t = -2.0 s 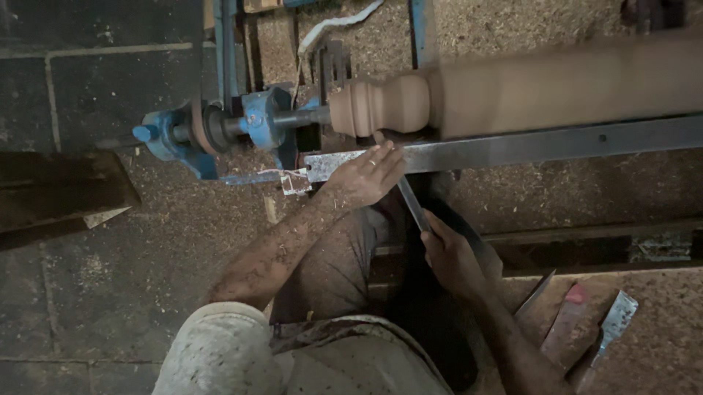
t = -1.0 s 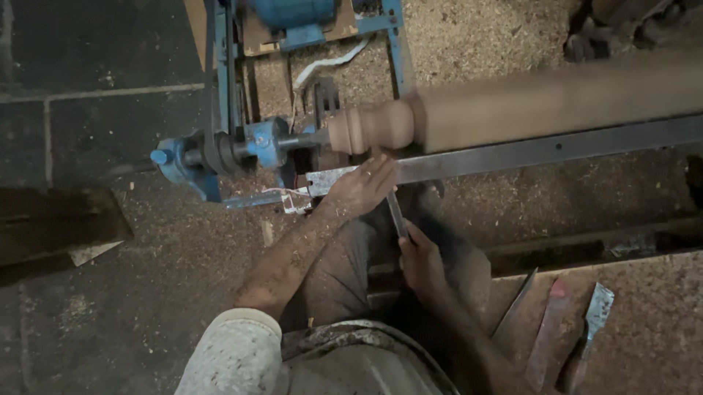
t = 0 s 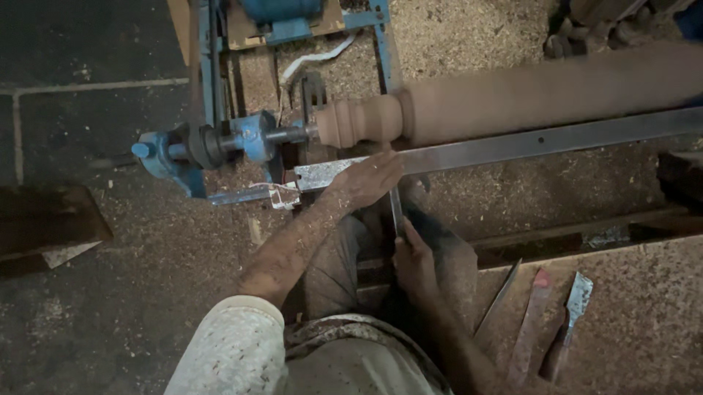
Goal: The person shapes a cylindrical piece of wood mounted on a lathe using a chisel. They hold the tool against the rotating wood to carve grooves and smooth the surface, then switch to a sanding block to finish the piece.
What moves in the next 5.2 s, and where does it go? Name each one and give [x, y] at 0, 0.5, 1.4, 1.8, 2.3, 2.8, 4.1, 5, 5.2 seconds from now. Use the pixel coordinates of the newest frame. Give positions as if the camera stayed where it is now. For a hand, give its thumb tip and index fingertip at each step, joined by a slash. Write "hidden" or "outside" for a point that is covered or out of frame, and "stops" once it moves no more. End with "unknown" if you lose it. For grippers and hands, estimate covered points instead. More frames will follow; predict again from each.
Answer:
long dark steel turning chisel: [397, 212] [399, 207] [406, 203] [409, 203] [411, 204] [387, 217] [397, 210] [392, 218] [394, 217]
right hand: [398, 240]/[400, 220] [405, 229]/[399, 206] [414, 229]/[416, 208] [414, 223]/[411, 204] [420, 226]/[416, 205] [384, 249]/[391, 229] [405, 238]/[403, 217] [389, 247]/[395, 228] [396, 248]/[400, 228]

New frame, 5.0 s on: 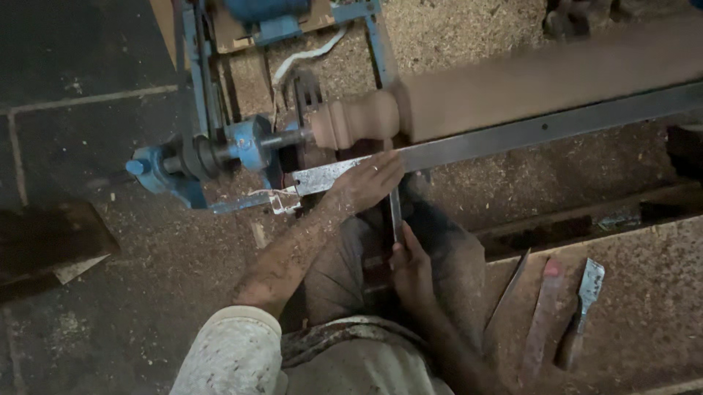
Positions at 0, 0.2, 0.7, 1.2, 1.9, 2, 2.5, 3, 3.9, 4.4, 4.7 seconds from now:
long dark steel turning chisel: [397, 215] [398, 213] [402, 210] [410, 205] [402, 212] [404, 211] [408, 206] [411, 204] [418, 196] [424, 187] [506, 289]
left hand: [388, 185]/[398, 168] [390, 182]/[398, 166] [390, 180]/[397, 163] [390, 180]/[395, 164] [391, 181]/[395, 164] [391, 180]/[395, 162] [395, 179]/[393, 160] [394, 176]/[393, 160] [393, 174]/[392, 156] [392, 177]/[388, 153] [385, 201]/[365, 169]
right hand: [395, 245]/[401, 224] [402, 245]/[406, 223] [411, 241]/[407, 218] [428, 237]/[428, 213] [407, 244]/[406, 220] [411, 243]/[409, 220] [416, 235]/[410, 211] [420, 233]/[416, 209] [432, 222]/[429, 199] [445, 206]/[437, 185] [504, 319]/[514, 300]

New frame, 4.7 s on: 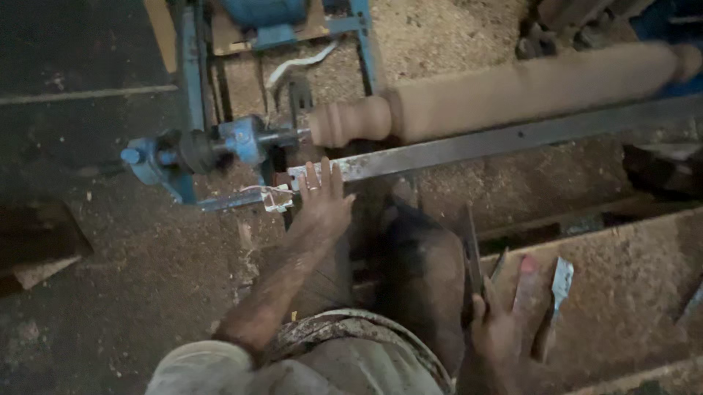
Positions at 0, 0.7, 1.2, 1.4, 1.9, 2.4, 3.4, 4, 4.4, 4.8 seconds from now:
long dark steel turning chisel: [475, 269] outside hidden hidden hidden hidden hidden hidden hidden hidden
narrow flat steel chisel: [498, 267] [498, 267] [498, 267] [494, 303] [624, 364] [427, 186] [368, 82] [360, 90] [363, 92] [387, 99]
left hand: [356, 193]/[334, 161] [335, 219]/[323, 214] [320, 232]/[311, 218] [337, 234]/[331, 220] [355, 222]/[349, 209] [345, 187]/[347, 161] [356, 174]/[373, 154] [355, 175]/[370, 153] [364, 179]/[370, 154] [362, 176]/[376, 152]
right hand: [475, 295]/[482, 278] [515, 303]/[515, 305] [446, 294]/[458, 292] [443, 309]/[451, 310] [525, 339]/[536, 323] [405, 251]/[393, 249] [356, 208]/[366, 193] [345, 203]/[356, 190] [350, 203]/[353, 193] [382, 206]/[380, 192]

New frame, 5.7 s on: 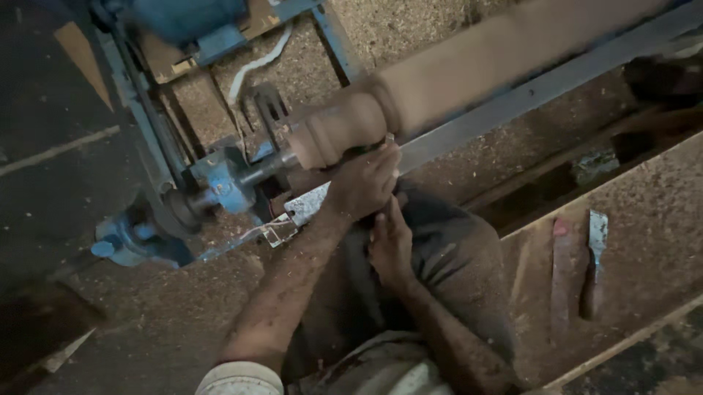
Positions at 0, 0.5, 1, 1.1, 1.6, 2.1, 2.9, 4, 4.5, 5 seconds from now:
narrow flat steel chisel: [387, 195] [374, 195] [401, 189] [406, 188] [420, 181] [433, 171] [437, 158] [412, 172] [395, 189] [514, 251]
left hand: [393, 174]/[396, 153] [391, 172]/[391, 151] [393, 184]/[394, 162] [392, 183]/[395, 159] [387, 191]/[395, 158] [389, 195]/[399, 157] [389, 189]/[397, 150] [393, 183]/[389, 150] [393, 178]/[386, 157] [351, 111]/[333, 88]
right hand: [383, 212]/[381, 193] [380, 211]/[381, 190] [408, 210]/[404, 191] [413, 210]/[407, 190] [422, 208]/[421, 190] [432, 189]/[421, 193] [435, 172]/[421, 164] [417, 193]/[411, 182] [396, 209]/[390, 198] [474, 267]/[476, 251]

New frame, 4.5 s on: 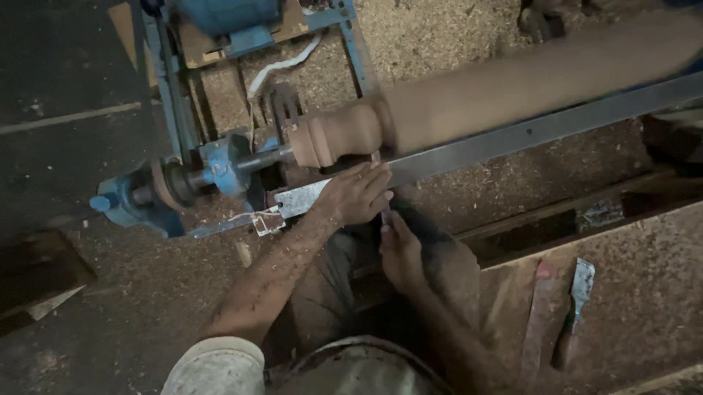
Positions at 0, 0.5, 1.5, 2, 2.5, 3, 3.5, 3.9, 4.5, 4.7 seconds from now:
narrow flat steel chisel: [384, 207] [491, 287] [492, 300] stops
wide-blade chisel with wooden handle: [576, 311] [576, 311] [401, 218] [418, 214] [434, 186] [416, 193] [397, 204] [385, 214] [399, 208] [411, 202]
left hand: [388, 196]/[385, 175] [356, 125]/[344, 102] [351, 219]/[366, 194] [361, 209]/[380, 185] [367, 203]/[378, 173] [367, 196]/[373, 173] [367, 192]/[371, 169] [365, 196]/[370, 168] stops
right hand: [387, 227]/[384, 215] [454, 298]/[459, 282] [409, 230]/[382, 233] [424, 221]/[404, 243] [432, 210]/[420, 194] [416, 228]/[416, 203] [400, 236]/[408, 215] [384, 245]/[396, 220] [403, 238]/[407, 213] [420, 231]/[418, 206]

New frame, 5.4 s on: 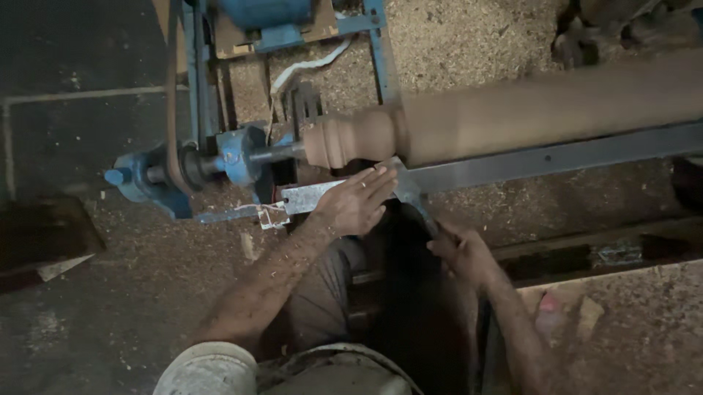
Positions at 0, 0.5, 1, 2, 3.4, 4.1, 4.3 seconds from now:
wide-blade chisel with wooden handle: [423, 215] [396, 222] [388, 224] [388, 222] [400, 223] [400, 215] [398, 216]
left hand: [380, 208]/[392, 180] [383, 198]/[391, 173] [382, 188]/[391, 170] [361, 209]/[367, 189] [342, 222]/[363, 204] [349, 215]/[364, 188] [351, 214]/[363, 187]
right hand: [429, 246]/[432, 219] [387, 252]/[397, 225] [376, 256]/[389, 233] [383, 255]/[396, 230] [414, 258]/[426, 235] [412, 250]/[417, 226] [413, 252]/[416, 228]

